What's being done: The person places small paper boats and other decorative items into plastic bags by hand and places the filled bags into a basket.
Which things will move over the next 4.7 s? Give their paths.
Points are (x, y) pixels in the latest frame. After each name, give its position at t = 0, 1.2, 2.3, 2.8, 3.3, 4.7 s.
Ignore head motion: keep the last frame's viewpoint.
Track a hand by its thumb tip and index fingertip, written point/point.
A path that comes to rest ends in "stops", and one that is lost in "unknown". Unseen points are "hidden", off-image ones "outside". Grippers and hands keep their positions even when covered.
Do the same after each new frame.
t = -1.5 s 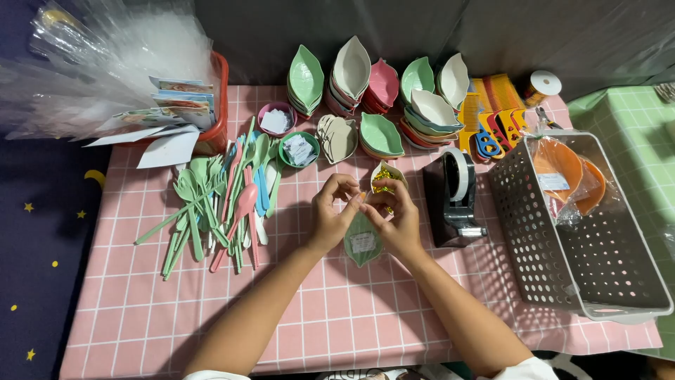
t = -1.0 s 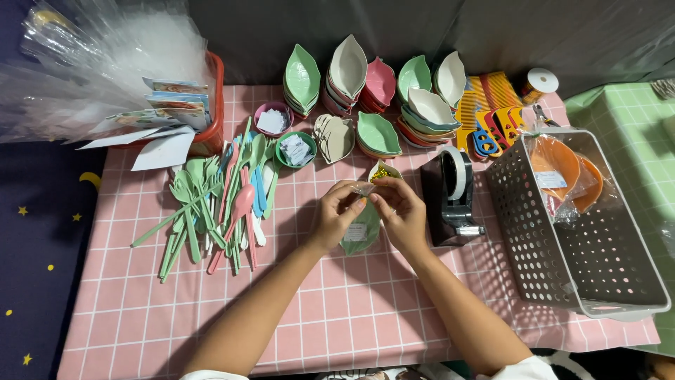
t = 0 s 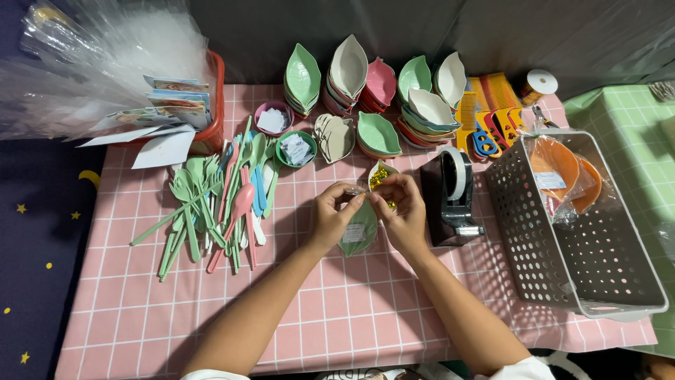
bagged green leaf dish with label: (358, 229) (359, 226) (376, 209) (381, 203) (395, 197) (580, 156)
left hand: (363, 196)/(365, 192) (365, 194)/(364, 187) (368, 195)/(379, 186) (366, 199)/(376, 186) (343, 182)/(358, 184) (358, 200)/(366, 199)
right hand: (372, 194)/(384, 179) (369, 194)/(385, 174) (389, 182)/(404, 165) (395, 178)/(414, 157) (412, 182)/(422, 173) (588, 129)/(584, 110)

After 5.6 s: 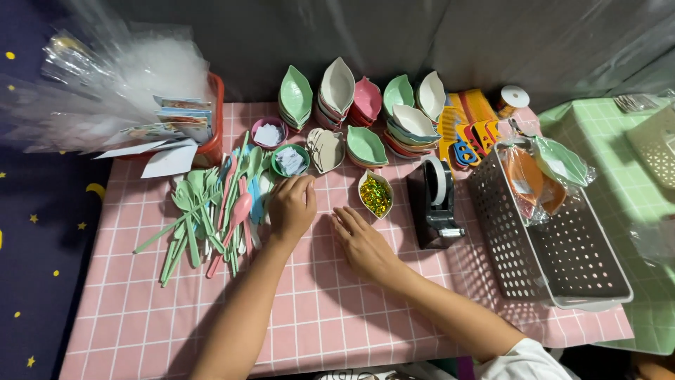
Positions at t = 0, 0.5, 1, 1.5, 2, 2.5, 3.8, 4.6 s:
green leaf-shaped dish: (366, 146) (366, 146) (366, 146) (366, 146) (366, 146) (368, 140) (337, 221) (336, 220)
leaf bowl of gold twist ties: (376, 195) (376, 185) (387, 186) (392, 192) stops
left hand: (310, 184)/(315, 180) (317, 188)/(322, 186) (318, 188)/(322, 185) (318, 179)/(329, 171) (341, 144)/(350, 147) (349, 140)/(348, 146) (159, 52)/(166, 51) (169, 67)/(173, 61)
right hand: (338, 239)/(332, 218) (347, 218)/(346, 196) (375, 217)/(360, 191) (356, 234)/(332, 208) (359, 231)/(335, 206) (357, 233)/(335, 207) (347, 217)/(343, 195) (346, 217)/(338, 202)

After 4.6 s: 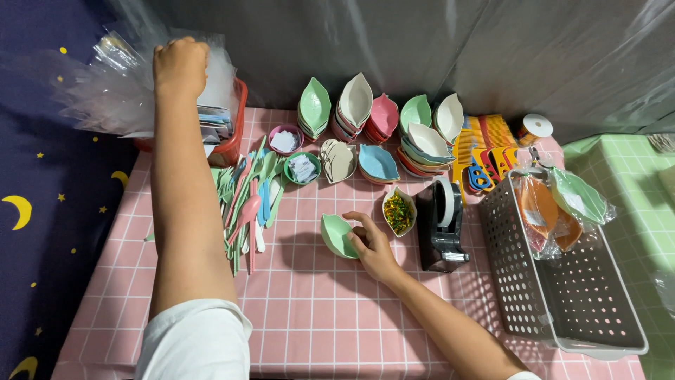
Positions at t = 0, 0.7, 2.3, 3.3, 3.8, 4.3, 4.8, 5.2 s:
green leaf-shaped dish: (340, 235) (338, 238) (339, 238) (384, 227) (368, 201) (364, 210) (358, 217) (366, 219)
clear plastic bag: hidden hidden (262, 46) (323, 238) (339, 237) (338, 238) (323, 242) (327, 254)
left hand: (199, 74)/(204, 69) (185, 76)/(202, 83) outside/(236, 14) (343, 214)/(336, 202) (338, 203)/(332, 190) (335, 202)/(328, 203) (333, 201)/(331, 209) (339, 208)/(339, 217)
right hand: (350, 234)/(343, 218) (348, 235)/(342, 224) (346, 239)/(344, 223) (378, 238)/(366, 244) (374, 202)/(377, 210) (376, 208)/(363, 217) (364, 206)/(346, 202) (366, 212)/(344, 216)

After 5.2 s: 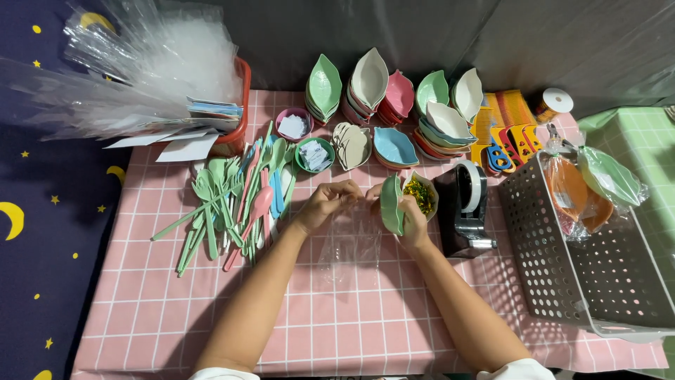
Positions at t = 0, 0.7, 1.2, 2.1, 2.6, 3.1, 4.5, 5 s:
green leaf-shaped dish: (391, 205) (413, 180) (398, 192) (387, 202) (381, 182) (372, 195) (356, 263) (351, 266)
clear plastic bag: (350, 243) (363, 248) (366, 249) (354, 250) (365, 230) (363, 230) (324, 276) (319, 276)
left hand: (360, 194)/(360, 204) (359, 194)/(357, 200) (366, 204)/(365, 207) (369, 212)/(362, 208) (363, 196)/(357, 186) (359, 193)/(353, 179) (347, 248)/(370, 229) (348, 253)/(373, 239)
right hand: (391, 198)/(366, 203) (425, 172)/(398, 173) (410, 176)/(423, 155) (402, 183)/(388, 168) (387, 195)/(397, 152) (380, 194)/(384, 163) (385, 188)/(378, 184) (340, 155)/(336, 150)

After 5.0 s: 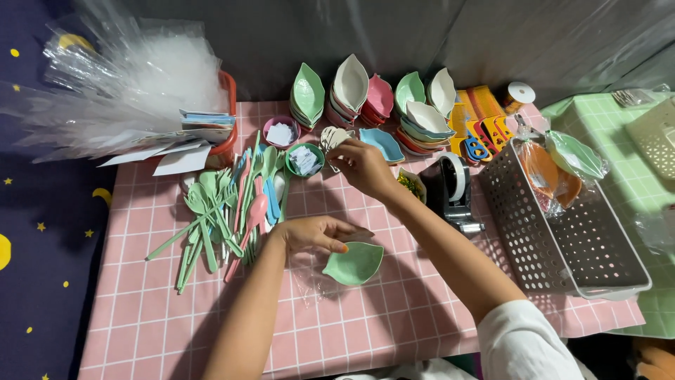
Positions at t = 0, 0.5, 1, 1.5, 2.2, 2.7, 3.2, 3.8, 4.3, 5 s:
green leaf-shaped dish: (354, 263) (354, 265) (357, 255) (365, 203) (365, 201) (362, 195) (361, 200) (361, 213) (371, 211) (363, 221)
clear plastic bag: (324, 277) (322, 273) (325, 269) (352, 230) (353, 231) (356, 224) (358, 224) (359, 228) (370, 223) (363, 227)
small white paper label: hidden hidden (326, 139) (388, 170) (373, 187) (361, 199) (361, 204) (361, 213) (370, 213) (363, 224)
left hand: (350, 251)/(371, 235) (347, 254)/(363, 246) (352, 242)/(369, 230) (353, 201)/(354, 179) (354, 200)/(354, 176) (355, 198)/(351, 172) (350, 196)/(351, 173) (355, 196)/(357, 175) (357, 193)/(366, 186) (354, 192)/(363, 185)
right hand: (332, 159)/(328, 154) (305, 162)/(308, 159) (329, 139)/(330, 134) (392, 173)/(395, 163) (383, 183)/(381, 177) (383, 179)/(383, 165) (378, 184)/(374, 177) (373, 189)/(367, 184) (384, 178)/(376, 181) (374, 188)/(383, 194)

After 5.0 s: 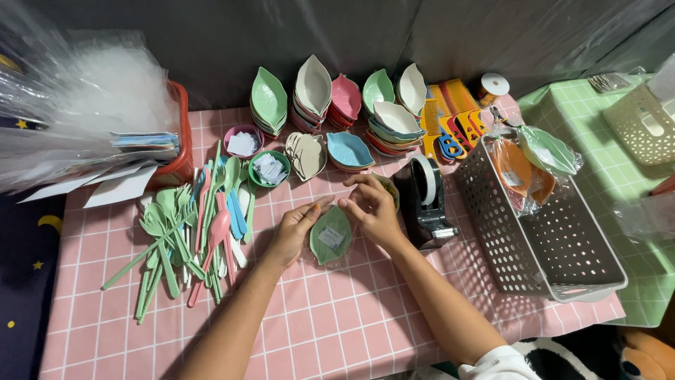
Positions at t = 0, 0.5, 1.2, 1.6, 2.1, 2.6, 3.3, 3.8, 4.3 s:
clear plastic bag: (330, 241) (328, 226) (333, 234) (327, 239) (322, 238) (323, 232) (323, 232) (329, 239) (331, 248)
small white paper label: (330, 237) (328, 224) (333, 233) (327, 239) (322, 236) (323, 230) (323, 230) (329, 238) (333, 245)
left hand: (319, 204)/(331, 195) (307, 197)/(318, 186) (323, 207)/(328, 198) (323, 209)/(332, 204) (320, 207)/(328, 205) (316, 204)/(323, 196) (316, 206)/(316, 190) (321, 207)/(325, 196) (329, 213)/(330, 210)
right hand: (338, 200)/(349, 206) (339, 191)/(334, 186) (344, 191)/(341, 195) (368, 180)/(354, 182) (341, 213)/(343, 192) (346, 205)/(346, 183) (342, 196)/(332, 186) (344, 199)/(336, 204) (338, 206)/(330, 210)

